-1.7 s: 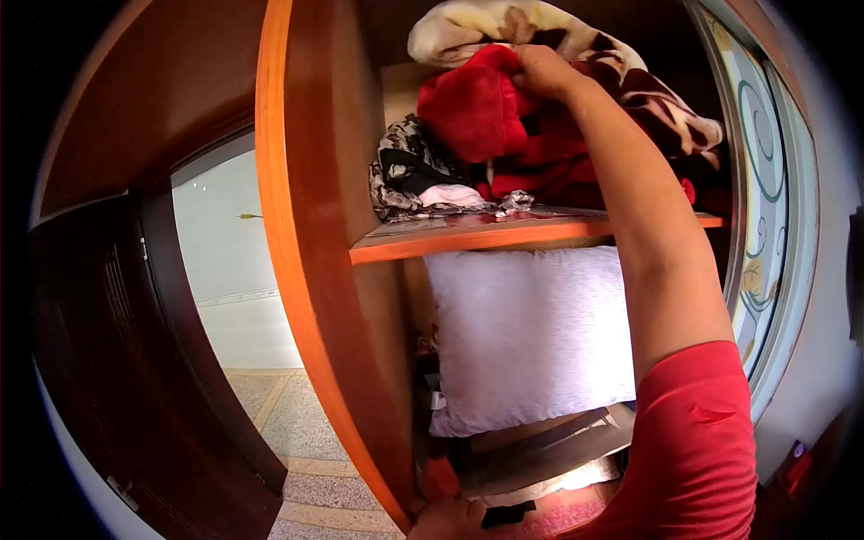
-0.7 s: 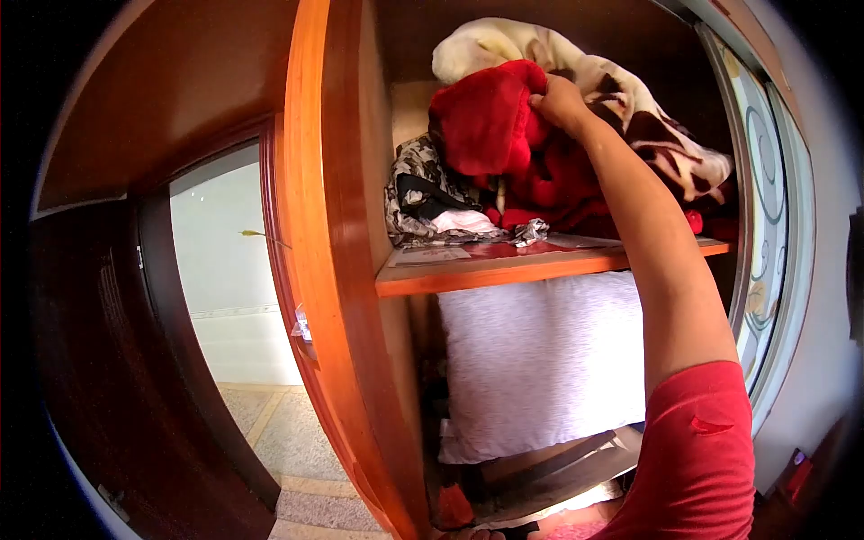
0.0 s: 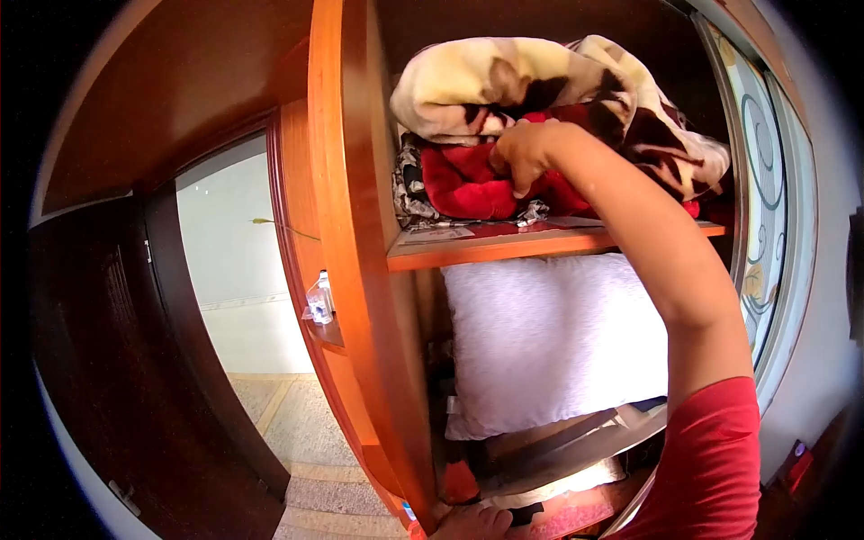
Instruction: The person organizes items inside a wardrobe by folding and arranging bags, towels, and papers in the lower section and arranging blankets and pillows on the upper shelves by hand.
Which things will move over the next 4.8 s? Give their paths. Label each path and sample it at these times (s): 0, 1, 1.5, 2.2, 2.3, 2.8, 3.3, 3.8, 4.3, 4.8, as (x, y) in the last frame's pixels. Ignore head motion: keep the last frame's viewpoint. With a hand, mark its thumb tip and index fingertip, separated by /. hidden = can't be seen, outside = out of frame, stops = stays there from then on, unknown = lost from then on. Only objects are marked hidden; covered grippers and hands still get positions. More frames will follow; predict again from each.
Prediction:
red fleece blanket: (493, 175) (578, 167) (578, 167) (578, 167) (578, 167) (578, 167) (578, 167) (578, 167) (578, 167) (628, 185)
cream and brown patterned blanket: (560, 81) (560, 81) (560, 81) (592, 89) (587, 89) (523, 52) (556, 73) (571, 87) (569, 91) (546, 70)
camouflage patterned cloth: (410, 186) (440, 148) (423, 192) stops
left hand: (505, 525)/(499, 527) (507, 522)/(493, 524) (502, 538)/(488, 536) (499, 528)/(490, 525) (497, 516)/(490, 514) (533, 473)/(534, 469) (536, 505)/(532, 507) outside outside (663, 195)/(656, 191)
right hand: (529, 195)/(507, 178) (483, 125)/(466, 118) (448, 198)/(431, 166) (653, 199)/(677, 148) (639, 195)/(655, 142) (606, 149)/(597, 117) (624, 167)/(620, 127) (662, 199)/(668, 161) (670, 174)/(661, 163) (666, 81)/(644, 94)

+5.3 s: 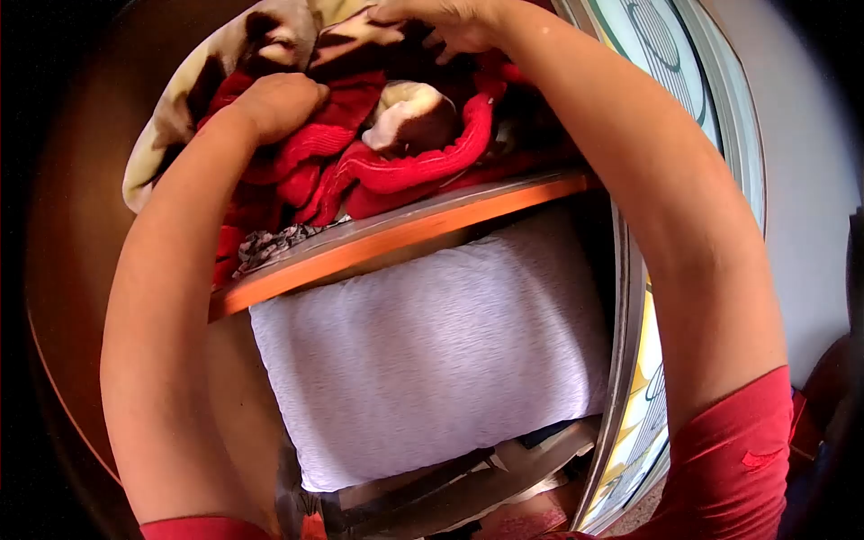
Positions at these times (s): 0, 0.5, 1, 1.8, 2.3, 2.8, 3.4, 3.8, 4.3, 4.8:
red fleece blanket: (337, 142) (336, 150) (349, 140) (321, 79) (395, 113) (399, 109) (399, 110) (399, 109) (401, 132) (399, 143)
cream and brown patterned blanket: (311, 34) (342, 11) stops
left hand: (311, 99)/(308, 101) (300, 94)/(300, 96) (295, 83)/(295, 86) (380, 113)/(377, 110) (378, 84)/(375, 85) (367, 73)/(365, 78) (370, 78)/(367, 82) (378, 74)/(365, 78) (373, 92)/(369, 96) (374, 113)/(363, 122)
right hand: (367, 11)/(377, 21) (510, 175)/(435, 136) (384, 100)/(373, 96) (387, 67)/(389, 65) (469, 112)/(467, 106) (579, 338)/(575, 325) (592, 318)/(594, 311) (597, 326)/(601, 322) (606, 308)/(612, 302) (601, 312)/(608, 310)

